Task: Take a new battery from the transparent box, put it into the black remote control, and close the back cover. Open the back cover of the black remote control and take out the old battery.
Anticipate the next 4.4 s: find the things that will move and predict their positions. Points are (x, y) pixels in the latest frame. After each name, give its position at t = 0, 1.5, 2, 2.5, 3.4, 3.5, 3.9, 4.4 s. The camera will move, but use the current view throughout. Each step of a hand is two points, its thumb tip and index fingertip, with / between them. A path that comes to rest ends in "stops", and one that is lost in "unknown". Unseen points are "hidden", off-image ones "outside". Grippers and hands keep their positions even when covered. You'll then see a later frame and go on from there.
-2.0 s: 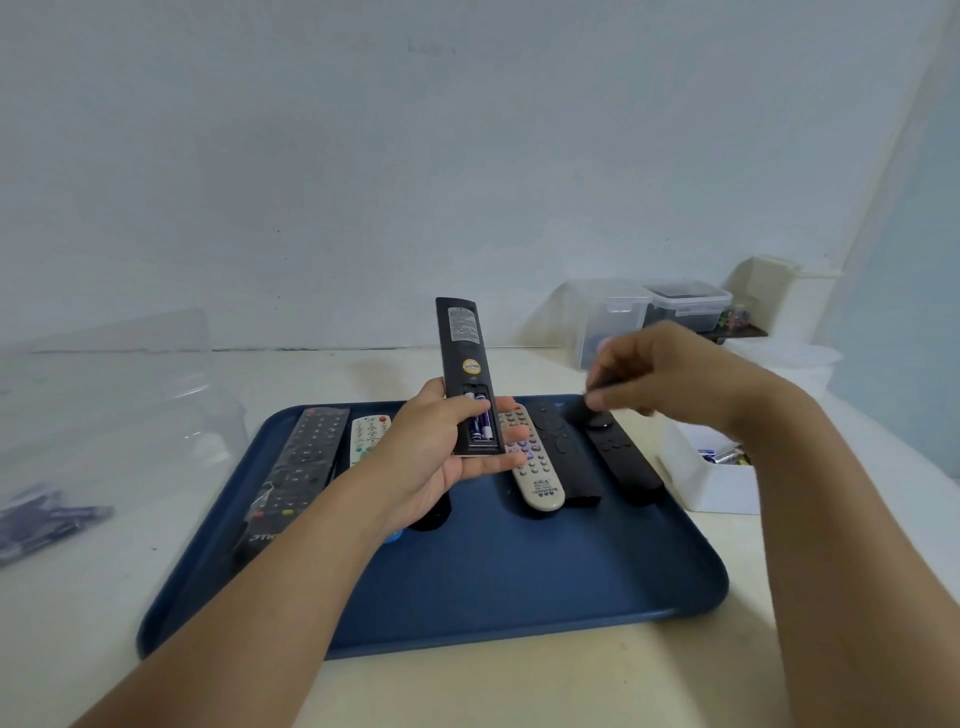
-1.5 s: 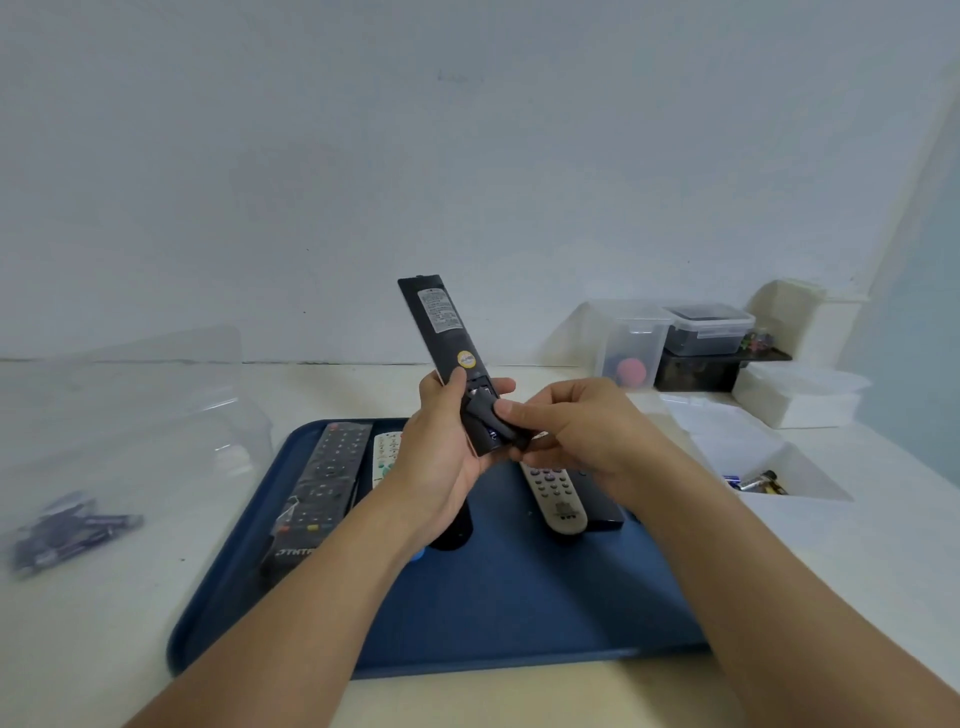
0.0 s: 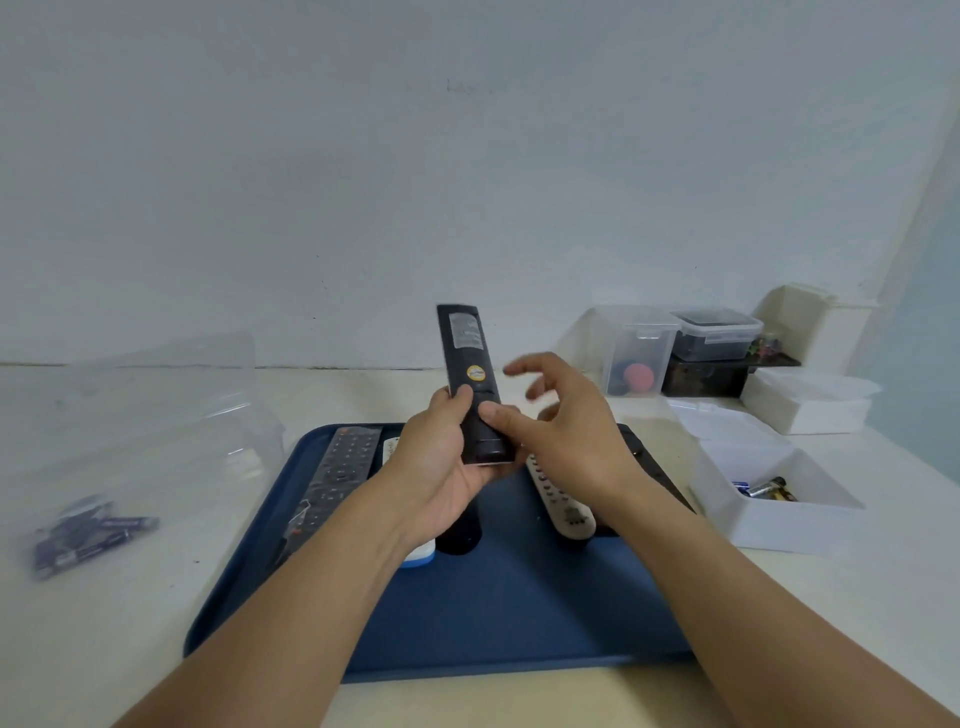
black remote with white button face: (473, 383) (526, 398) (529, 503) stops
slim black remote: (461, 531) (461, 531) (461, 531) (416, 505) (521, 375) (521, 394) (528, 400) (491, 397)
long curved black battery cover: hidden hidden hidden hidden (558, 372) (549, 382) (540, 375) (580, 379)
left hand: (471, 387)/(500, 385) (550, 425)/(543, 389) (426, 470)/(432, 447) (418, 467)/(405, 430) (513, 392)/(525, 443) (485, 374)/(517, 422) (514, 415)/(523, 432) (485, 389)/(496, 416)
right hand: (484, 403)/(503, 381) (518, 394)/(513, 412) (493, 455)/(494, 444) (416, 539)/(460, 503) (568, 347)/(553, 347) (561, 350)/(551, 347) (514, 399)/(532, 352) (597, 348)/(595, 354)

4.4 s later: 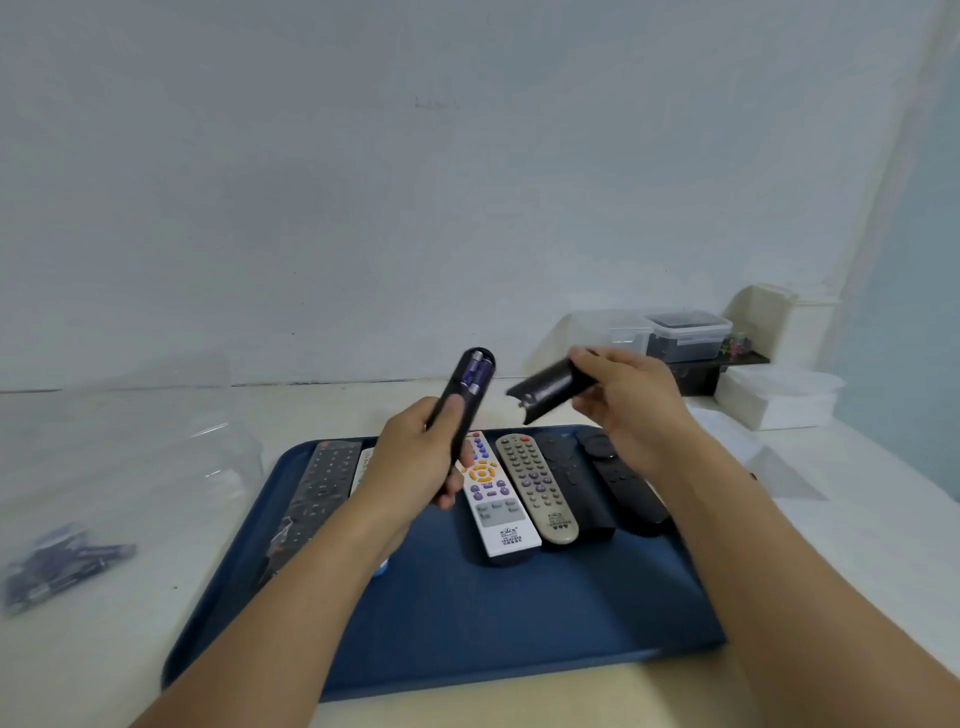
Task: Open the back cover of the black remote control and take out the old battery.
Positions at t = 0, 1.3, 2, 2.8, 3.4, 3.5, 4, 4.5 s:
slim black remote: (458, 413) (466, 426) (469, 419) (459, 411) (478, 422) (480, 422) (474, 444) (452, 418)
long curved black battery cover: (552, 387) (506, 492) stops
blue AAA battery: (470, 372) hidden hidden hidden hidden hidden (522, 374) hidden
blue AAA battery: (482, 377) hidden hidden hidden hidden hidden (499, 390) hidden
left hand: (461, 400)/(474, 427) (487, 413)/(482, 441) (486, 407)/(477, 439) (480, 395)/(478, 427) (490, 407)/(492, 432) (492, 407)/(492, 433) (488, 396)/(496, 418) (409, 353)/(461, 397)
right hand: (570, 355)/(568, 362) (503, 378)/(500, 376) (506, 378)/(497, 381) (498, 372)/(488, 367) (496, 372)/(500, 368) (498, 372)/(501, 370) (528, 359)/(534, 350) (505, 382)/(511, 407)

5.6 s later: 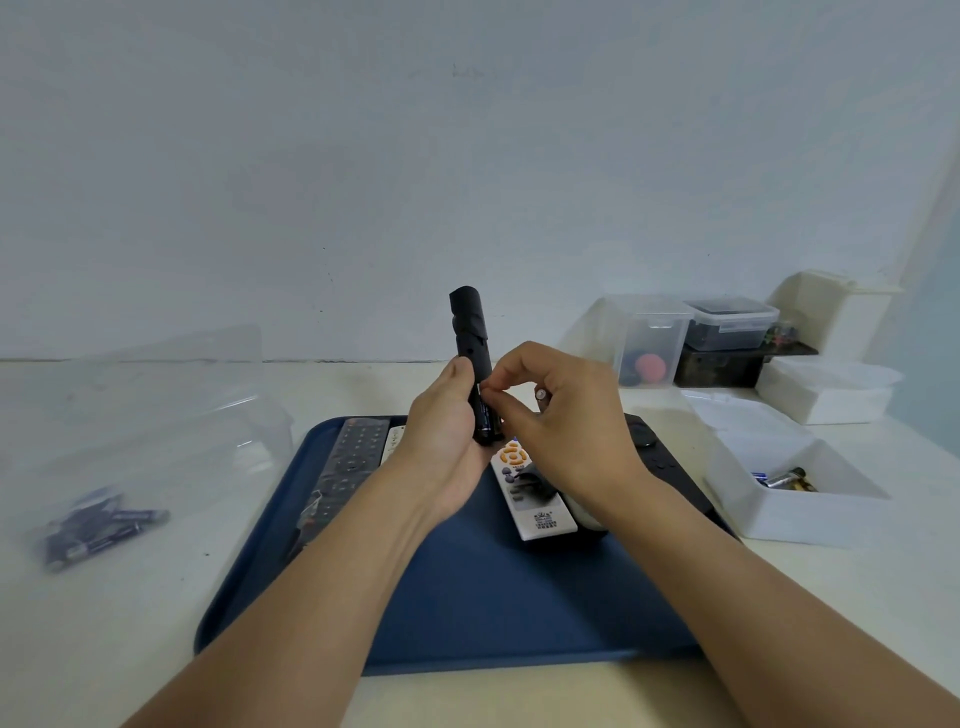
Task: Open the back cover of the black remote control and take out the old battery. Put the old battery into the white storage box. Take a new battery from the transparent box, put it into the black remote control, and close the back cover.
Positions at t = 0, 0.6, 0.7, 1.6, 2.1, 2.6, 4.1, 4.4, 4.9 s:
slim black remote: (475, 360) (481, 363) (476, 364) (506, 332) outside outside outside outside outside
blue AAA battery: (542, 396) (521, 384) hidden hidden hidden hidden hidden hidden hidden
blue AAA battery: (487, 416) hidden hidden (665, 374) hidden hidden hidden hidden hidden
transparent lidded plastic box: (162, 462) (162, 462) (162, 462) (162, 462) (162, 462) (178, 464) (168, 433) (163, 433) (150, 458)
left hand: (468, 366)/(496, 365) (478, 373)/(515, 363) (474, 373)/(509, 362) (525, 345)/(525, 372) (67, 419)/(23, 415) (48, 428)/(56, 445) (19, 395)/(36, 405) (21, 396)/(39, 407) (23, 416)/(37, 424)
right hand: (495, 395)/(490, 393) (494, 387)/(482, 379) (496, 383)/(484, 378) (669, 357)/(656, 363) (242, 427)/(215, 405) (124, 447)/(148, 458) (129, 502)/(117, 464) (148, 493)/(142, 475) (130, 468)/(143, 482)

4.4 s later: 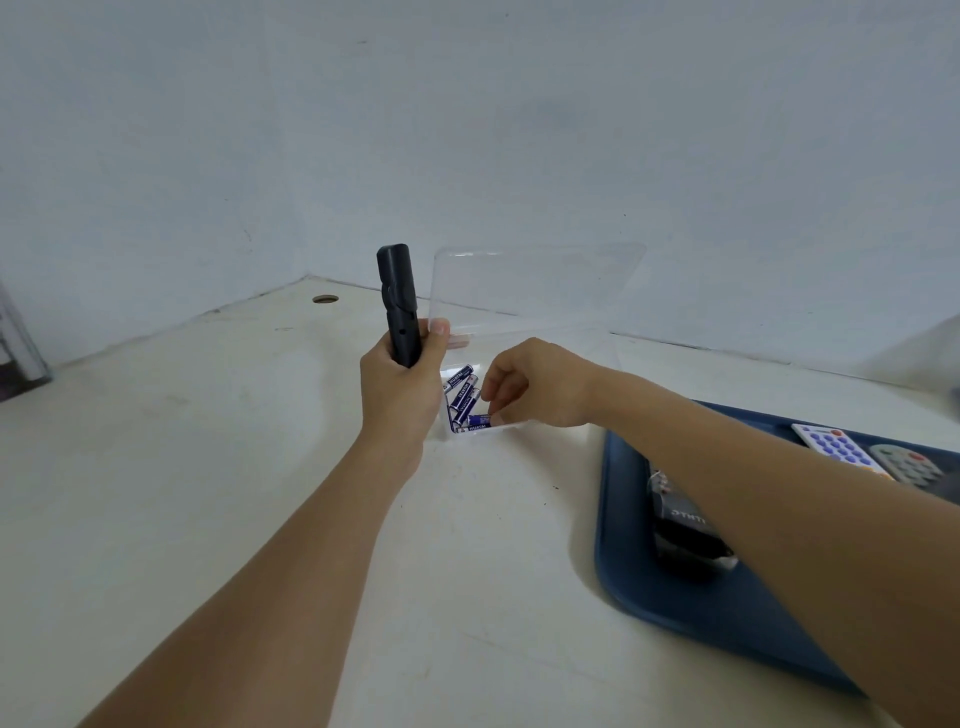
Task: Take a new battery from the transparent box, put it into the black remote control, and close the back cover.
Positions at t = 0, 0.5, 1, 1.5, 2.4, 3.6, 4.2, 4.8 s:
slim black remote: (401, 318) (395, 326) (443, 309) (858, 377) (848, 380) (844, 381) (850, 385) (853, 385)
blue AAA battery: hidden (469, 406) (664, 343) (904, 387) (889, 389) (911, 412) (894, 429) (875, 436)
blue AAA battery: hidden (488, 393) (670, 327) outside (925, 408) (941, 385) (954, 398) outside
transparent lidded plastic box: (522, 371) (507, 390) (524, 392) stops
left hand: (438, 318)/(444, 329) (427, 334)/(435, 342) (482, 320)/(495, 322) (915, 391)/(889, 391) (886, 385)/(893, 402) (849, 367)/(888, 364) (844, 391)/(898, 398) (862, 382)/(911, 409)
right hand: (494, 418)/(488, 401) (495, 395)/(501, 409) (672, 340)/(634, 339) (931, 392)/(932, 414) (901, 411)/(885, 422) (916, 384)/(916, 388) (900, 386)/(943, 424) (866, 434)/(868, 412)

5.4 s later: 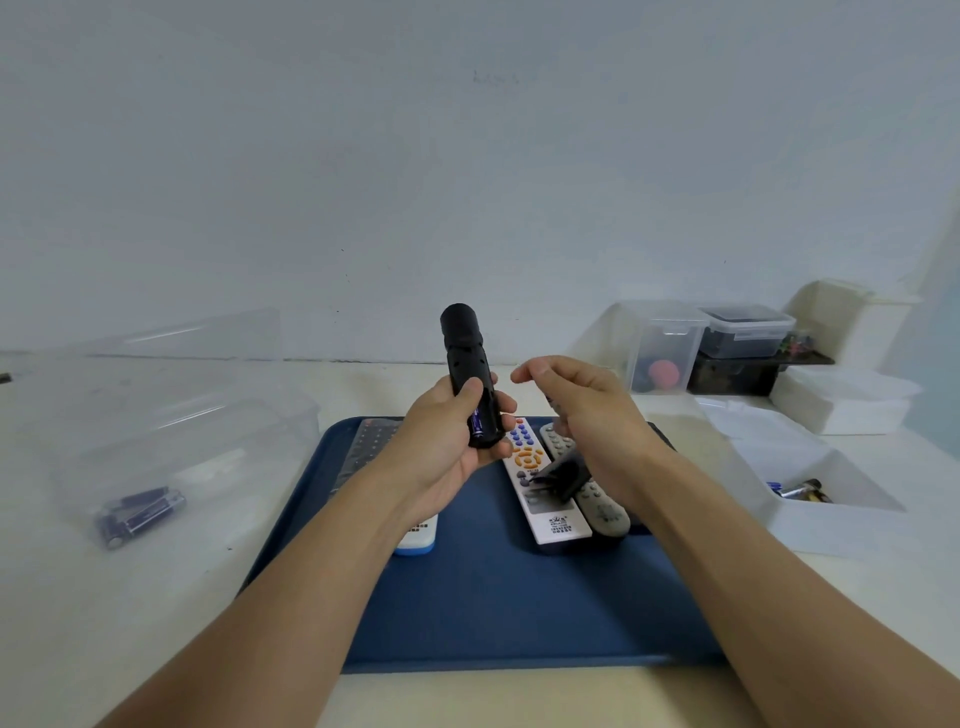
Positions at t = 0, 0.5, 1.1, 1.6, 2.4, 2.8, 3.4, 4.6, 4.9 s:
slim black remote: (471, 375) (459, 363) (454, 363) (492, 378) (501, 388) (498, 382) (493, 356) (487, 362) (511, 390)
long curved black battery cover: (562, 476) (562, 476) (562, 476) (562, 476) (579, 469) (577, 453) (503, 385) (489, 411) (494, 434)
blue AAA battery: (475, 423) (475, 413) (471, 413) (497, 424) (500, 430) (497, 424) hidden hidden hidden
blue AAA battery: (519, 394) (504, 387) (483, 403) (510, 421) (512, 429) (509, 425) hidden hidden hidden
left hand: (474, 382)/(497, 383) (478, 386)/(492, 367) (465, 379)/(486, 362) (502, 393)/(530, 386) (522, 425)/(530, 387) (521, 418)/(530, 388) (486, 372)/(525, 353) (492, 353)/(506, 354) (519, 364)/(547, 387)
right hand: (537, 364)/(516, 387) (507, 401)/(499, 380) (493, 431)/(481, 403) (507, 417)/(520, 395) (575, 487)/(543, 456) (568, 474)/(545, 446) (500, 377)/(507, 351) (474, 383)/(469, 358) (476, 504)/(534, 299)

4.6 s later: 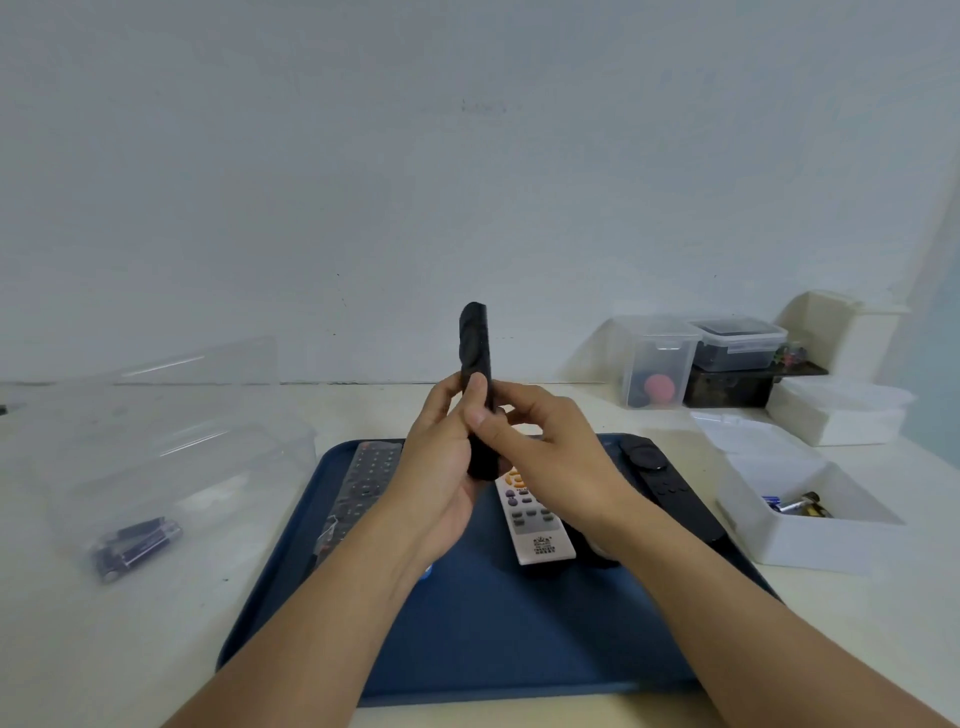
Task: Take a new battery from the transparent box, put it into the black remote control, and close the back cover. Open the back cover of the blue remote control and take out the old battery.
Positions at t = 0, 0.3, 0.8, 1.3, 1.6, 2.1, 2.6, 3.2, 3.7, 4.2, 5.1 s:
slim black remote: (478, 387) (503, 415) (502, 405) (482, 475) (490, 528) stops
long curved black battery cover: (482, 435) (487, 458) (486, 447) hidden hidden hidden hidden hidden hidden hidden hidden
blue remote with white button face: (426, 569) (426, 569) (426, 569) (426, 569) (426, 569) (419, 540) (423, 491) (486, 413) (468, 419) (478, 425) (474, 410)
blue battery cover: hidden hidden hidden hidden hidden hidden hidden (474, 456) (454, 463) (517, 420) hidden
left hand: (485, 376)/(499, 376) (511, 386)/(540, 408) (509, 380)/(533, 413) (503, 461)/(499, 491) (498, 476)/(464, 512) (437, 506)/(415, 479) (429, 478)/(410, 481) (493, 398)/(507, 396) (469, 415)/(490, 427) (489, 378)/(518, 411) (463, 395)/(492, 392)
right hand: (468, 406)/(462, 381) (472, 529)/(525, 322) (477, 501)/(520, 313) (457, 557)/(463, 409) (461, 573)/(452, 459) (509, 475)/(487, 454) (499, 458)/(484, 445) (512, 380)/(492, 406) (507, 382)/(489, 410) (511, 403)/(509, 403) (492, 424)/(488, 412)

